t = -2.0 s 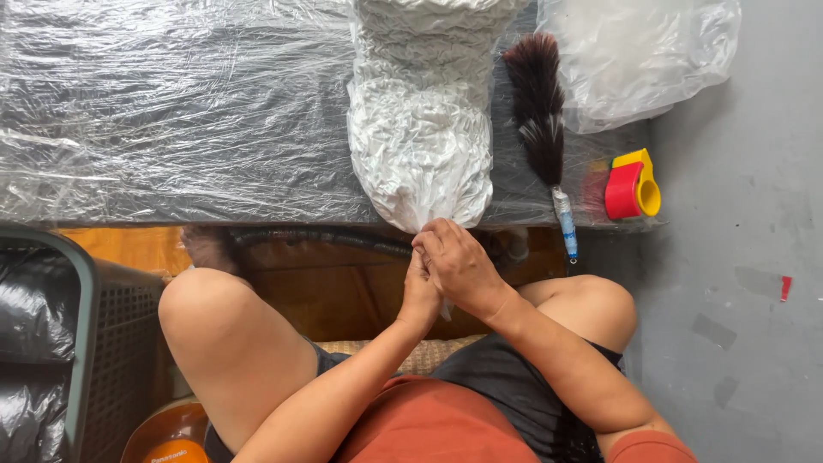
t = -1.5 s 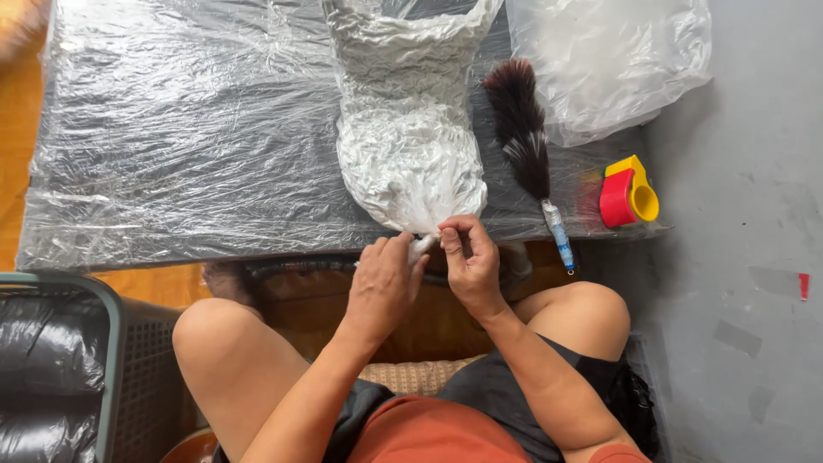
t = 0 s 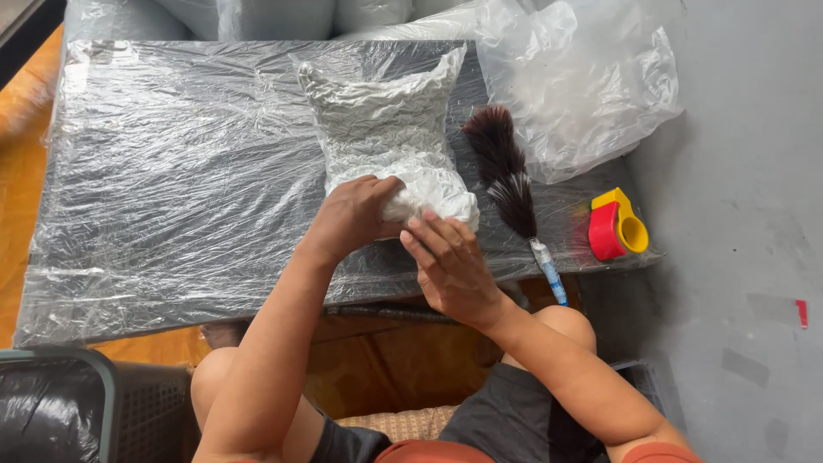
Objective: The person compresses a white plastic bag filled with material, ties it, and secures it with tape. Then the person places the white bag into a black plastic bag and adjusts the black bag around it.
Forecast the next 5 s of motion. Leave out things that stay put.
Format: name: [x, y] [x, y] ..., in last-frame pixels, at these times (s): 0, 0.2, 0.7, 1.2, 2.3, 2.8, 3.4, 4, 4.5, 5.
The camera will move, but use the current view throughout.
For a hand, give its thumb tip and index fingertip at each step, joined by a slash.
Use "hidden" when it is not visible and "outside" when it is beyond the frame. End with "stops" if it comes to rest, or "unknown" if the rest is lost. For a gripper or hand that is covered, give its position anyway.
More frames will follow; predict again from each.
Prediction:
white stuffed plastic bag: [392, 148] [380, 144] [376, 149] [374, 143] [381, 140] [377, 142] [374, 129] [375, 122] [376, 123] [376, 116]
left hand: [407, 230]/[395, 194] [409, 227]/[393, 191] [407, 220]/[384, 196] [403, 217]/[401, 185] [403, 232]/[409, 179] [400, 224]/[407, 173] [406, 188]/[393, 145] [405, 175]/[392, 130] [405, 188]/[388, 126] [404, 161]/[383, 105]
right hand: [420, 256]/[399, 235] [399, 239]/[391, 200] [391, 245]/[382, 184] [397, 237]/[406, 201] [399, 219]/[396, 162] [389, 237]/[408, 162] [394, 137]/[412, 156] [393, 118]/[408, 145] [397, 111]/[410, 118] [387, 126]/[397, 100]

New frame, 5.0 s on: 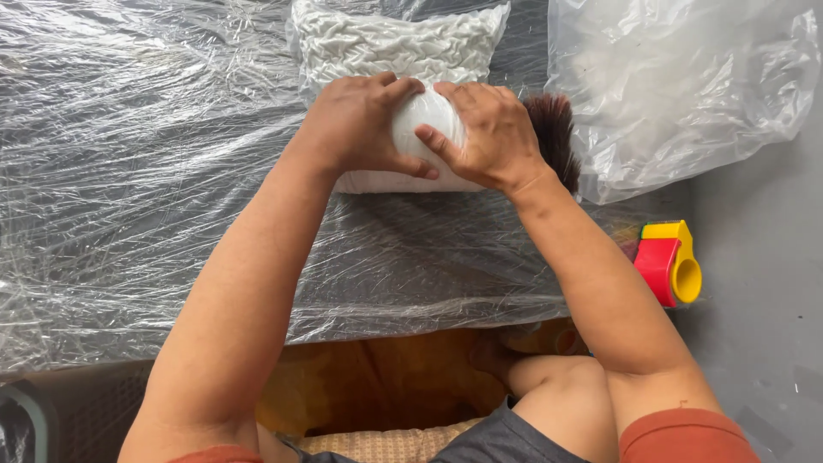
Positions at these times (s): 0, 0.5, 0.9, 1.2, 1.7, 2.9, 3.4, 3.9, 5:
white stuffed plastic bag: [405, 109] [400, 118] [406, 164] [418, 273] [419, 275] [418, 234] [416, 198] [417, 192] [422, 279]
left hand: [437, 182]/[415, 90] [437, 197]/[422, 107] [430, 244]/[431, 162] [440, 347]/[440, 261] [449, 322]/[426, 240] [463, 176]/[420, 168] [457, 104]/[405, 123] [447, 87]/[408, 124] [418, 244]/[414, 203]
right hand: [421, 133]/[437, 86] [423, 158]/[444, 108] [422, 229]/[450, 165] [437, 329]/[458, 264] [430, 267]/[447, 241] [424, 154]/[414, 141] [411, 121]/[415, 132] [410, 114]/[444, 144] [434, 275]/[446, 259]

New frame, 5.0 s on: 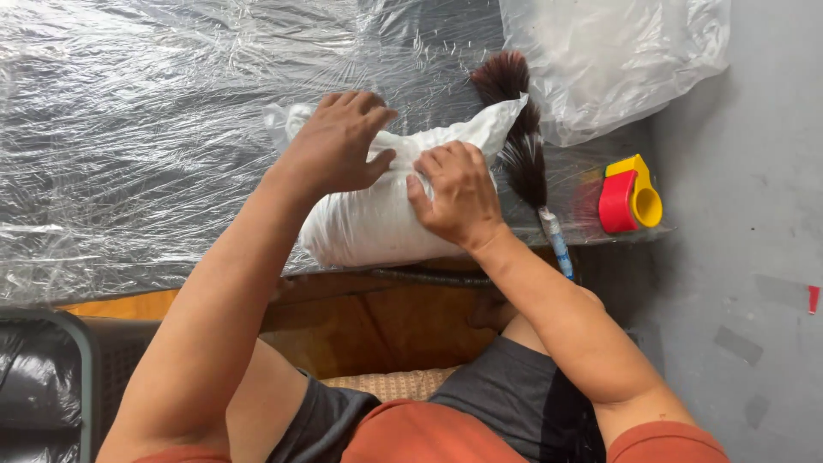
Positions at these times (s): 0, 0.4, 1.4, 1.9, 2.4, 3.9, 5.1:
white stuffed plastic bag: [399, 190] [401, 198] [406, 209] [403, 215] [393, 216] [433, 202] [431, 191]
red and yellow tape dispenser: [629, 197] [629, 197] [629, 197] [629, 197] [629, 197] [629, 197] [668, 192]
left hand: [392, 159]/[387, 126] [418, 182]/[410, 148] [421, 278]/[405, 161] [419, 294]/[406, 194] [414, 305]/[399, 196] [432, 260]/[454, 210] [434, 234]/[451, 205]
right hand: [406, 179]/[418, 174] [414, 210]/[420, 185] [419, 205]/[426, 177] [397, 213]/[406, 159] [413, 295]/[420, 194] [423, 270]/[454, 195] [708, 197]/[687, 205]

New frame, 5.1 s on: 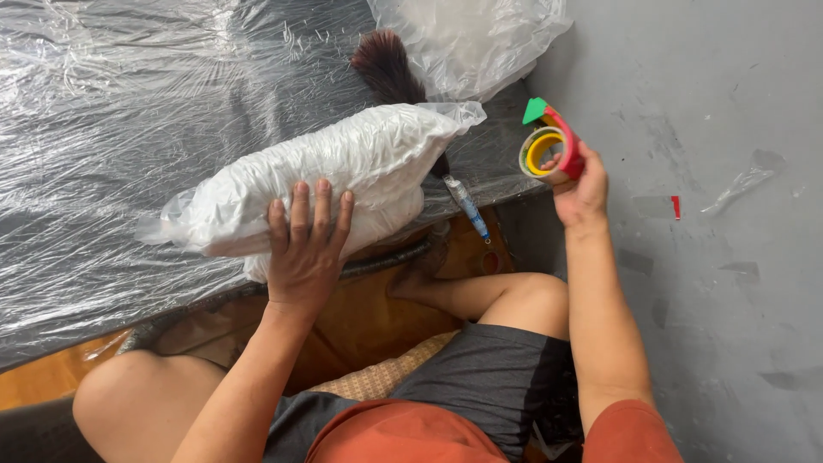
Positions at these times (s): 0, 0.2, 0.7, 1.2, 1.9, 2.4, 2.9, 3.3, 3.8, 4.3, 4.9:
white stuffed plastic bag: [328, 184] [327, 186] [318, 193] [310, 200] [307, 200] [305, 198] [304, 194] [308, 182] [312, 179] [335, 195] [340, 210]
red and yellow tape dispenser: [550, 145] [578, 162] [526, 192] [360, 206] [334, 215] [343, 209] [341, 216] [363, 258] [385, 321] [394, 326] [395, 328]
left hand: [344, 227]/[350, 193] [337, 224]/[348, 193] [329, 227]/[346, 199] [329, 228]/[341, 200] [330, 228]/[336, 203] [318, 236]/[320, 203] [317, 226]/[317, 193] [313, 213]/[313, 181] [309, 210]/[336, 175] [341, 230]/[354, 215] [347, 284]/[361, 233]
right hand: [582, 143]/[567, 153] [618, 169]/[598, 171] [585, 184]/[558, 197] [401, 192]/[389, 203] [356, 197]/[367, 220] [364, 201]/[376, 224] [362, 224]/[372, 240] [378, 269]/[380, 286] [402, 344]/[403, 349] [408, 341]/[412, 355] [405, 341]/[407, 359]

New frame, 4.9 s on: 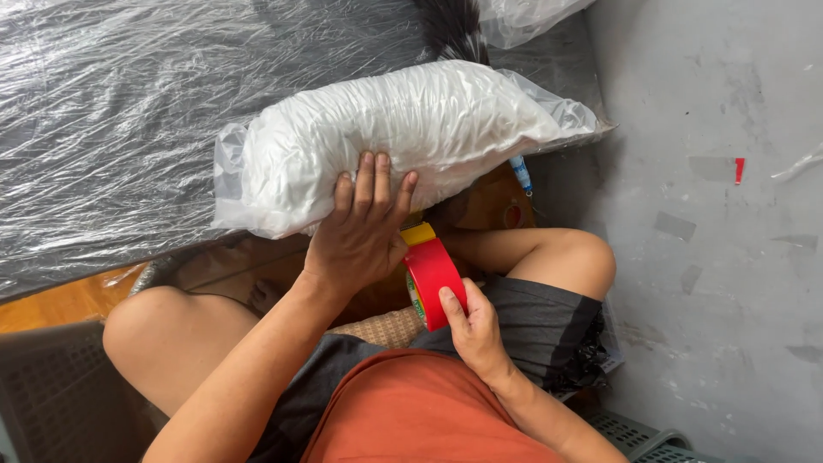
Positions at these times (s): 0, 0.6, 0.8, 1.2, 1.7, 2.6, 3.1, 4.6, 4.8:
white stuffed plastic bag: [392, 144] [395, 151] [390, 145] [382, 130] [380, 119] [377, 122] [371, 110] [378, 75] [375, 76]
red and yellow tape dispenser: [433, 277] [429, 273] [417, 281] [561, 199] [563, 99] [563, 111] stops
left hand: [393, 227]/[416, 172] [404, 205]/[419, 180] [400, 205]/[415, 175] [415, 196]/[409, 147] [406, 196]/[406, 134] [406, 194]/[402, 132] [403, 183]/[388, 100] [428, 140]/[373, 21] unknown
right hand: [445, 290]/[444, 308] [439, 281]/[441, 295] [426, 281]/[424, 295] [574, 211]/[568, 225] [549, 113]/[559, 117] [415, 91]/[414, 30] [394, 108]/[401, 41] [434, 150]/[509, 60] [653, 164]/[673, 125]

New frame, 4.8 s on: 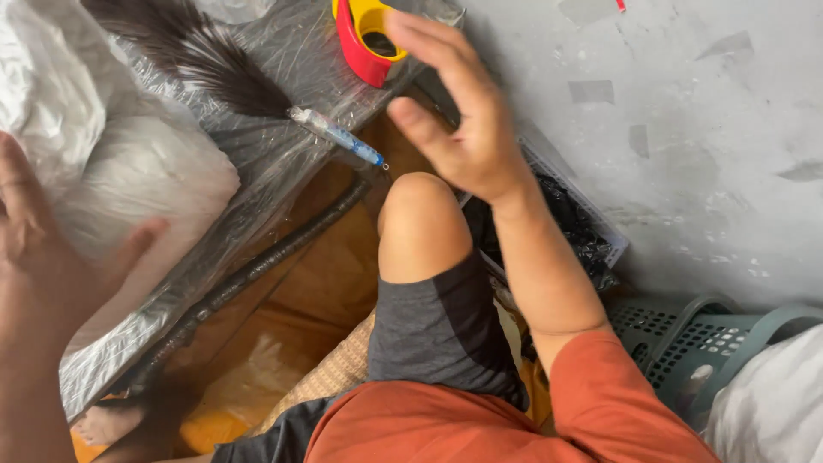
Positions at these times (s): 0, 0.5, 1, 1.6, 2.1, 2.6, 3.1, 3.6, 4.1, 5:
white stuffed plastic bag: [72, 168] [68, 177] [65, 186] [65, 186] [65, 186] [65, 186] [65, 186] [48, 180] [95, 138] [208, 330]
black plastic bag: [572, 231] [537, 222] [537, 220] [538, 121] hidden hidden outside outside outside outside
right hand: [392, 105]/[389, 34] [508, 218]/[517, 226] [539, 220]/[543, 214] [659, 182]/[668, 175] outside outside [85, 274]/[112, 294] [10, 240]/[114, 210] [38, 158]/[119, 122] [158, 302]/[180, 271]

